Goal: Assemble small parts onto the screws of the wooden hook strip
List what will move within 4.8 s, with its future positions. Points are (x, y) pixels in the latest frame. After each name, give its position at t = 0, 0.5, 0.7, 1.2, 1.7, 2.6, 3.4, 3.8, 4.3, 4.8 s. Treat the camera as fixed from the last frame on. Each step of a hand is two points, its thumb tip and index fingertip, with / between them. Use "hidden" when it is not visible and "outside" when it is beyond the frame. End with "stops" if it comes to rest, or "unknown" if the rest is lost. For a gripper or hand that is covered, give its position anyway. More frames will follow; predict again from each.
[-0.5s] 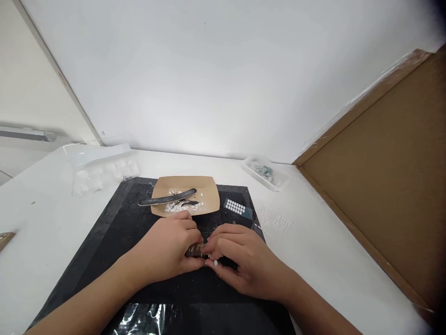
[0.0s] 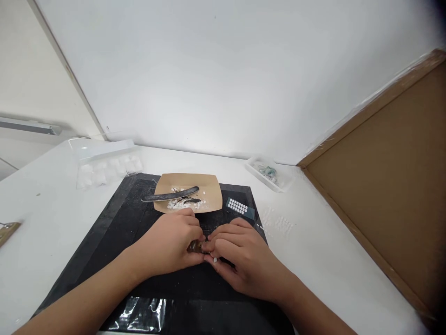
small white adhesive dot: (215, 260) (214, 260) (215, 261) (216, 256) (221, 240) (222, 240) (220, 236) (221, 240) (220, 235) (220, 235)
left hand: (205, 255)/(201, 249) (207, 255)/(198, 253) (207, 256)/(199, 250) (203, 261)/(199, 247) (207, 273)/(204, 236) (213, 245)/(222, 244) (212, 240)/(219, 237) (214, 241)/(221, 243) (212, 242)/(225, 239) (213, 238)/(222, 237)
right hand: (211, 254)/(206, 257) (213, 254)/(218, 260) (213, 254)/(216, 261) (211, 252)/(217, 254) (215, 245)/(222, 240) (218, 242)/(220, 243) (220, 238)/(221, 238) (220, 247)/(222, 244) (225, 237)/(224, 237) (225, 238)/(221, 239)

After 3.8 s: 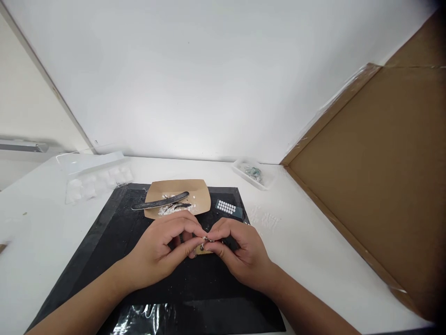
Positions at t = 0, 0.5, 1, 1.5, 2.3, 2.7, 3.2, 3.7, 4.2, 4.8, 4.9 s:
right hand: (205, 245)/(207, 242) (210, 235)/(209, 235) (211, 237)/(207, 237) (210, 236)/(208, 234) (204, 236)/(203, 239) (203, 234)/(204, 240) (206, 235)/(208, 242) (207, 237)/(207, 244) (205, 238)/(204, 246) (207, 231)/(205, 241) (207, 230)/(206, 240)

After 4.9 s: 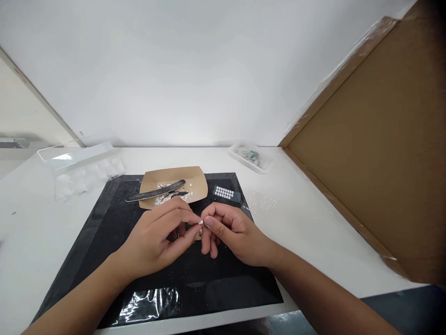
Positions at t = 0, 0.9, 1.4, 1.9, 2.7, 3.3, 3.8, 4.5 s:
left hand: (196, 227)/(202, 222) (198, 230)/(202, 229) (197, 227)/(200, 227) (195, 221)/(201, 219) (197, 226)/(204, 225) (196, 229)/(202, 230) (196, 228)/(203, 230) (194, 230)/(199, 235)
right hand: (203, 217)/(202, 227) (201, 220)/(203, 229) (202, 222)/(204, 227) (204, 217)/(201, 222) (202, 226)/(208, 234) (204, 232)/(208, 238) stops

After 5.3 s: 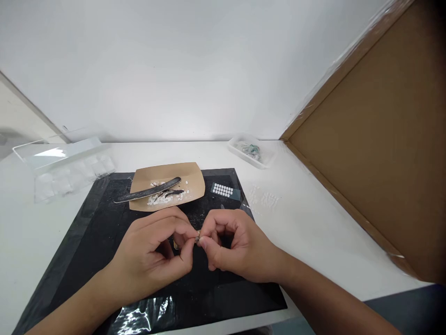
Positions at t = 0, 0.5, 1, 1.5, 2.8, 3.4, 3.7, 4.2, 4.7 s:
small white adhesive dot: (198, 237) (198, 240) (200, 240) (200, 256) (200, 245) (195, 238) (195, 239) (196, 230) (200, 231)
left hand: (189, 237)/(197, 240) (190, 241)/(197, 244) (194, 243)/(200, 244) (197, 260)/(199, 258) (193, 247)/(195, 244) (194, 241)/(196, 240) (190, 243)/(197, 240) (189, 238)/(197, 227) (193, 238)/(201, 238)
right hand: (196, 253)/(205, 247) (195, 252)/(203, 247) (198, 246)/(203, 248) (198, 273)/(207, 261) (207, 236)/(198, 239) (199, 238)/(201, 242) (200, 251)/(196, 246) (205, 233)/(201, 233) (208, 225)/(203, 230)

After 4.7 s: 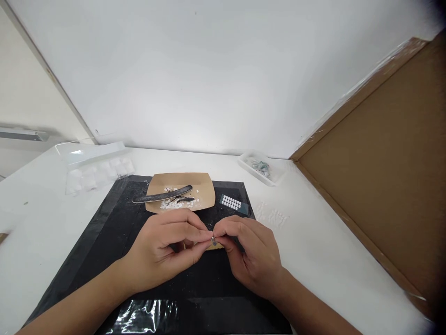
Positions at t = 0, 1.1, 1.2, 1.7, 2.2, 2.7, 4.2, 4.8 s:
left hand: (207, 243)/(215, 244) (204, 237)/(214, 230) (203, 235)/(215, 226) (202, 237)/(212, 233) (203, 234)/(212, 230) (201, 236)/(208, 235) (202, 240)/(210, 243) (203, 239)/(210, 242)
right hand: (220, 233)/(216, 237) (216, 234)/(215, 237) (217, 234)/(215, 238) (212, 239)/(210, 239) (215, 233)/(213, 236) (211, 237)/(209, 238) (208, 245)/(211, 251) (206, 242)/(210, 247)

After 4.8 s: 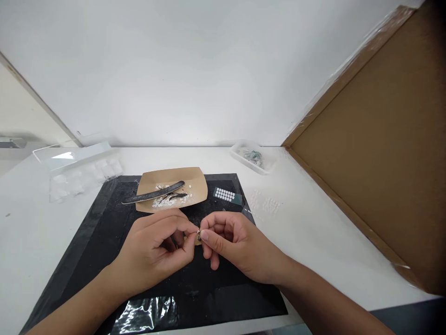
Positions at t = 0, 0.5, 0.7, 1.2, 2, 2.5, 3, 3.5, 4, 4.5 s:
small white adhesive dot: (199, 233) (199, 236) (198, 236) (198, 239) (199, 242) (199, 232) (199, 229) (205, 222) (205, 211) (206, 212)
left hand: (193, 234)/(200, 237) (192, 238)/(197, 243) (195, 241)/(196, 245) (197, 241)/(195, 247) (199, 244)/(198, 244) (199, 228)/(195, 237) (199, 228)/(193, 236) (197, 222)/(191, 231) (167, 191)/(168, 194) (166, 191)/(171, 192)
right hand: (195, 238)/(201, 242) (196, 244)/(201, 247) (199, 241)/(201, 249) (200, 239)/(200, 251) (198, 242)/(202, 245) (206, 227)/(198, 231) (204, 229)/(198, 231) (204, 227)/(204, 227) (208, 214)/(208, 219) (207, 215)/(208, 218)

